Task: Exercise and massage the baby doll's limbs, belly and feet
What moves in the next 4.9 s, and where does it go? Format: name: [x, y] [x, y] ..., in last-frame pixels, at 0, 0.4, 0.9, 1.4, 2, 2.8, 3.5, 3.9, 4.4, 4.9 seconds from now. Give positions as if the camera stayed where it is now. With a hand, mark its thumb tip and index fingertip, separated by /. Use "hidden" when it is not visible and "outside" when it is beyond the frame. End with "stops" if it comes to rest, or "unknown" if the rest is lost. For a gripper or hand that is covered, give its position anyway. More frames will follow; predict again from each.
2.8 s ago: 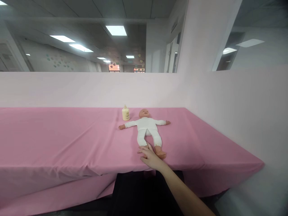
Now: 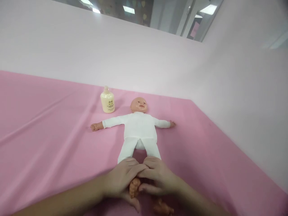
left hand: outside/[148, 172] outside/[147, 175] outside/[148, 174] [143, 208]/[146, 175] outside/[147, 178] [134, 204]/[146, 179] [139, 210]/[147, 178] [137, 204]/[147, 179] [138, 209]/[147, 180] [133, 198]/[146, 180]
right hand: [138, 194]/[135, 178] [138, 193]/[134, 179] [136, 201]/[137, 180] [137, 196]/[135, 181] [138, 188]/[137, 184] [140, 184]/[141, 186] stops

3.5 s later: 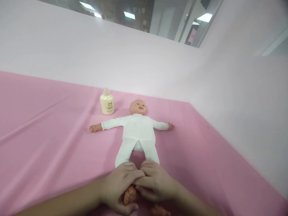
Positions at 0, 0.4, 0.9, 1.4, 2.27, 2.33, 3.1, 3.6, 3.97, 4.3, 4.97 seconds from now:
left hand: [136, 212]/[144, 180] [135, 206]/[145, 181] [136, 211]/[145, 181] [130, 200]/[144, 181] [134, 195]/[146, 180] [135, 187]/[145, 180] [136, 177]/[144, 175] [139, 196]/[150, 167] outside/[154, 179] [137, 207]/[150, 173] [137, 192]/[153, 173]
right hand: [137, 186]/[138, 188] [137, 186]/[138, 187] [138, 185]/[138, 188] [137, 185]/[137, 187] [137, 185]/[137, 186] [136, 185]/[137, 186] [141, 194]/[135, 182] [147, 177]/[145, 181] [162, 164]/[151, 169] [164, 181]/[149, 164] [141, 174]/[141, 169]

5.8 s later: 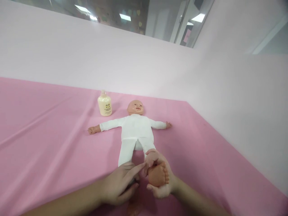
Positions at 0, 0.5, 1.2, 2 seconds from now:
left hand: [136, 184]/[147, 165] [138, 187]/[147, 162] [135, 177]/[142, 157] [142, 145]/[143, 132]
right hand: [146, 190]/[149, 170] [143, 194]/[144, 186] [138, 183]/[138, 166] [137, 204]/[145, 191]

